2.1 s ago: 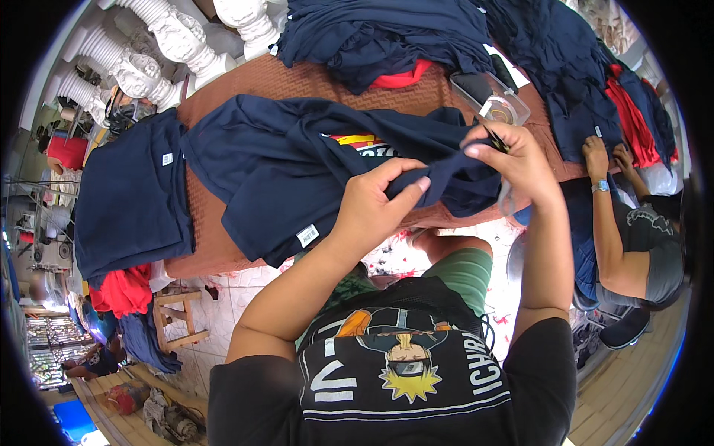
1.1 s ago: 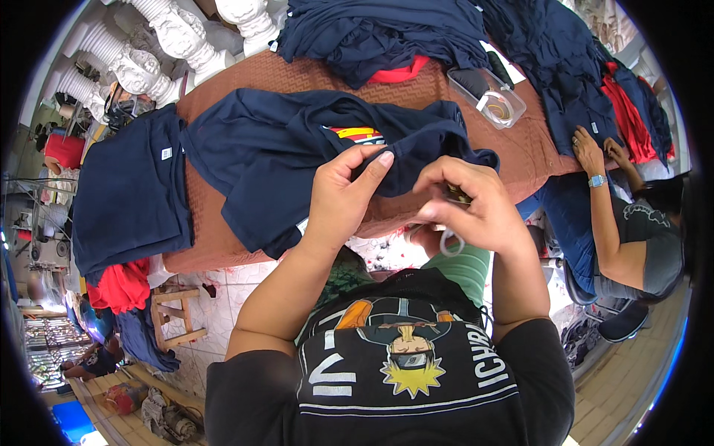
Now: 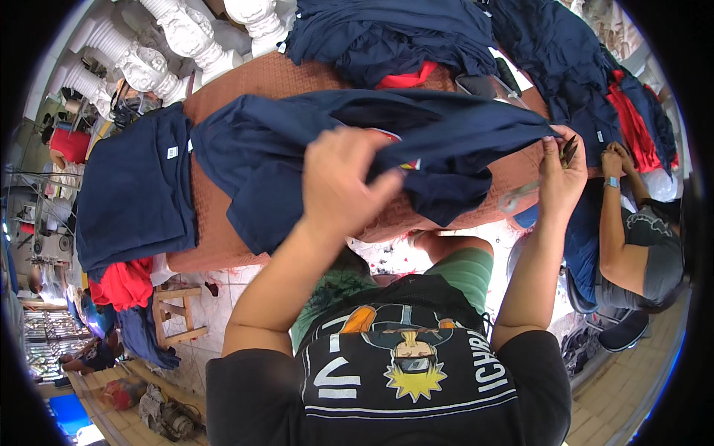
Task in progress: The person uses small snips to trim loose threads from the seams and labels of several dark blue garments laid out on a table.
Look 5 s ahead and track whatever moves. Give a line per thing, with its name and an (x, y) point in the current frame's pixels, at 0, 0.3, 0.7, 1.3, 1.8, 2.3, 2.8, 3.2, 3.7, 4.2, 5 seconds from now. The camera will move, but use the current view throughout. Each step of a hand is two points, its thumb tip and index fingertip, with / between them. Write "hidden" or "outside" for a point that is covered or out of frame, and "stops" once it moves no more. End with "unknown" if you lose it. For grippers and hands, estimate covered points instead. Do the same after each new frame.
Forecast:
yellow-handled thread snips: (568, 151) (539, 160) (391, 191) (440, 216) (413, 179) (435, 171) (430, 170) (422, 168) (413, 168) (415, 172) (417, 192)
navy sleeveless shirt with logo: (346, 139) (338, 171) (345, 173) (357, 166) (317, 172) (326, 167) (342, 171) (354, 165) (364, 163) (369, 165) (360, 160)
left hand: (394, 177)/(386, 145) (405, 252)/(411, 236) (356, 163)/(356, 145) (346, 189)/(348, 199) (349, 179)/(346, 167) (359, 194)/(357, 186) (353, 201)/(353, 193) (381, 203)/(367, 190) (345, 201)/(337, 182) (374, 200)/(379, 183) (374, 193)/(376, 184)
right hand: (540, 138)/(546, 128) (516, 148)/(519, 126) (372, 201)/(380, 185) (431, 222)/(432, 209) (400, 179)/(394, 169) (421, 166)/(418, 161) (412, 169)/(413, 162) (408, 168)/(409, 160) (402, 170)/(404, 161) (404, 172)/(404, 165) (394, 193)/(396, 184)

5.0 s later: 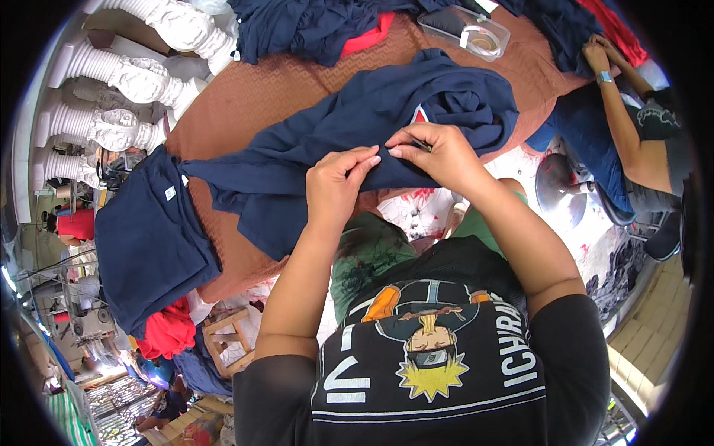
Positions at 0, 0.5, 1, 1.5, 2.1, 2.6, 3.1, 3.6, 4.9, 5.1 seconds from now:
yellow-handled thread snips: (417, 144) (418, 152) (410, 161) (420, 158) (434, 155) (422, 158) (413, 165) (416, 184) (441, 135) (426, 150)
navy sleeveless shirt with logo: (346, 132) (352, 135) (348, 136) (337, 130) (324, 149) (322, 150) (331, 145) (328, 150) stops
left hand: (374, 160)/(372, 150) (377, 159)/(378, 151) (394, 169)/(392, 160) (394, 147)/(389, 141) (385, 155)/(387, 156) (386, 158)/(387, 159) (371, 178)/(366, 159) (375, 163)/(382, 165) (352, 199)/(336, 194) (361, 197)/(349, 191)
right hand: (394, 152)/(393, 143) (394, 158)/(395, 153) (403, 165)/(405, 156) (572, 439)/(545, 445) (430, 172)/(419, 149) (418, 170)/(411, 155) (399, 186)/(406, 174) (414, 185)/(408, 171) (425, 155)/(427, 125) (414, 167)/(415, 140)

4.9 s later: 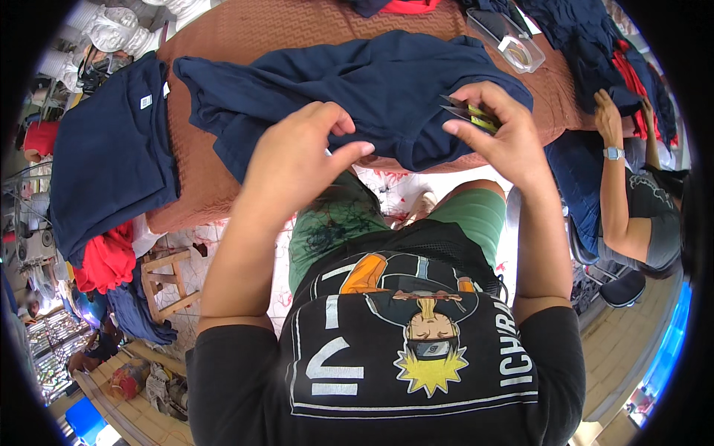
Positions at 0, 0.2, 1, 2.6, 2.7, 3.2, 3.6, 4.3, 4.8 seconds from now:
yellow-handled thread snips: (470, 114) (446, 124) (412, 118) (460, 101) (450, 103) (445, 109) (433, 130) (405, 172) (391, 194)
navy sleeveless shirt with logo: (351, 95) (343, 96) (338, 96) (359, 86) (356, 88) (356, 88) (358, 86) (330, 115) (330, 115)
left hand: (358, 145)/(340, 135) (362, 149)/(351, 139) (370, 140)/(365, 125) (402, 132)/(406, 103) (400, 133)/(406, 111) (396, 114)/(399, 118) (402, 116)/(404, 120) (284, 170)/(281, 161) (311, 176)/(304, 169)
right hand: (447, 126)/(459, 100) (430, 136)/(438, 110) (401, 128)/(401, 111) (428, 103)/(428, 101) (422, 103)/(424, 106) (433, 115)/(442, 103) (431, 138)/(438, 123) (399, 208)/(371, 198) (397, 205)/(379, 187)

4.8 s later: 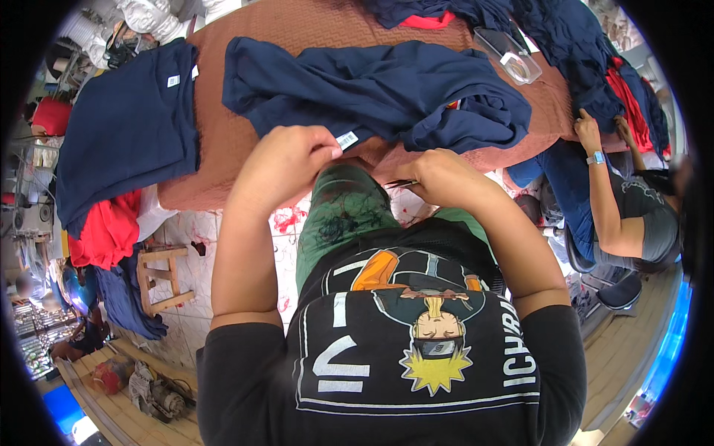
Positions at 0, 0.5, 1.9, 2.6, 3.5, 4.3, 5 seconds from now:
yellow-handled thread snips: (404, 183) (558, 103) (574, 94) outside (587, 9) (526, 133) (616, 54)
navy sleeveless shirt with logo: (368, 95) (415, 73) (405, 47) (327, 22) (329, 7) (358, 91) (356, 44)
left hand: (338, 151)/(330, 146) (357, 17)/(360, 10) outside outside unknown
right hand: (410, 193)/(393, 177) (536, 98)/(536, 77) (568, 79)/(563, 80) outside outside (502, 132)/(507, 139) (592, 47)/(575, 36)

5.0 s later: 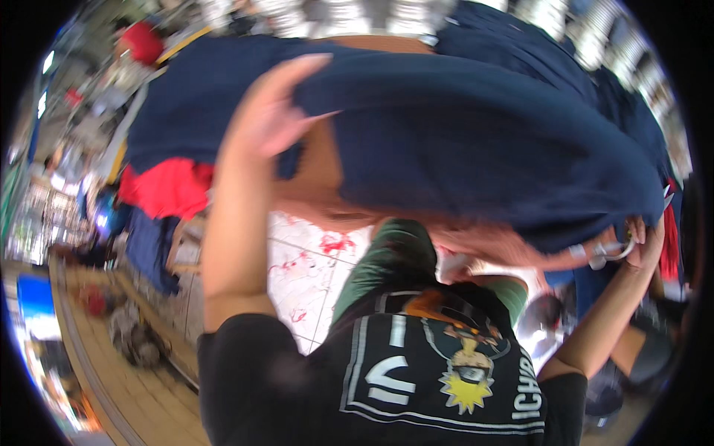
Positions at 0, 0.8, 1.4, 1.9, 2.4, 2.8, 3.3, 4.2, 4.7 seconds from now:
yellow-handled thread snips: (666, 198) (510, 86) (557, 197) (582, 169) (540, 79) (502, 92) (545, 79) (574, 218) (586, 250)
navy sleeveless shirt with logo: (480, 145) (220, 107) (191, 104) stops
navy sleeveless shirt: (513, 45) (513, 45) (551, 58) (612, 65) (493, 84) (580, 92) (619, 137) (527, 159) (508, 170)
left hand: (297, 63)/(329, 55) (112, 138)/(107, 140) (431, 52)/(424, 62) outside outside outside unknown
right hand: (649, 189)/(639, 174) (505, 103)/(504, 97) (548, 208)/(541, 203) (567, 164)/(569, 143) (526, 71)/(536, 53) (481, 82)/(483, 83) (512, 57)/(520, 50) (560, 213)/(556, 219) (575, 243)/(571, 239)

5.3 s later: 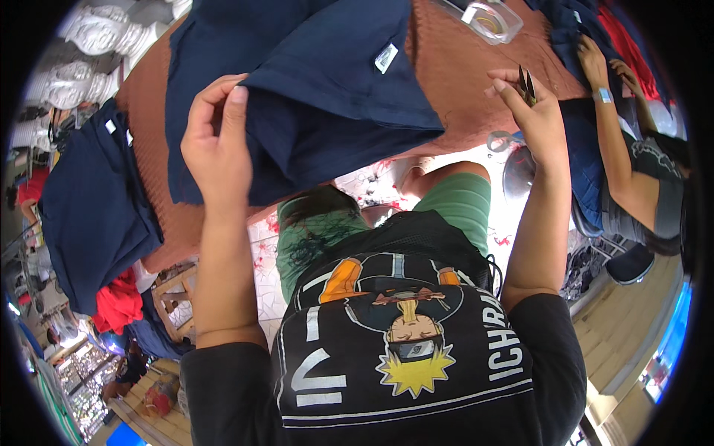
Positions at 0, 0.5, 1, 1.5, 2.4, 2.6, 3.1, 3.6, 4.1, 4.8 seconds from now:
yellow-handled thread snips: (527, 88) (452, 124) (474, 174) (415, 136) (406, 140) (399, 139) (411, 133) (402, 140) (397, 140) (395, 140)
navy sleeveless shirt: (301, 95) (284, 103) (289, 109) (284, 108) (282, 108) (280, 108) (283, 106) (279, 103) (275, 107) (274, 106)
left hand: (239, 92)/(240, 75) (354, 135)/(372, 105) (345, 217)/(345, 202) (378, 154)/(378, 128) (364, 128)/(361, 130) (363, 128)/(362, 129) (356, 180)/(343, 169) (363, 155)/(361, 139) (355, 130)/(353, 128) (353, 142)/(354, 127)
right hand: (496, 84)/(491, 75) (430, 132)/(427, 111) (451, 188)/(445, 177) (403, 144)/(401, 124) (399, 145)/(397, 133) (393, 145)/(393, 130) (404, 138)/(403, 126) (392, 143)/(392, 133) (389, 147)/(388, 133) (386, 142)/(384, 133)

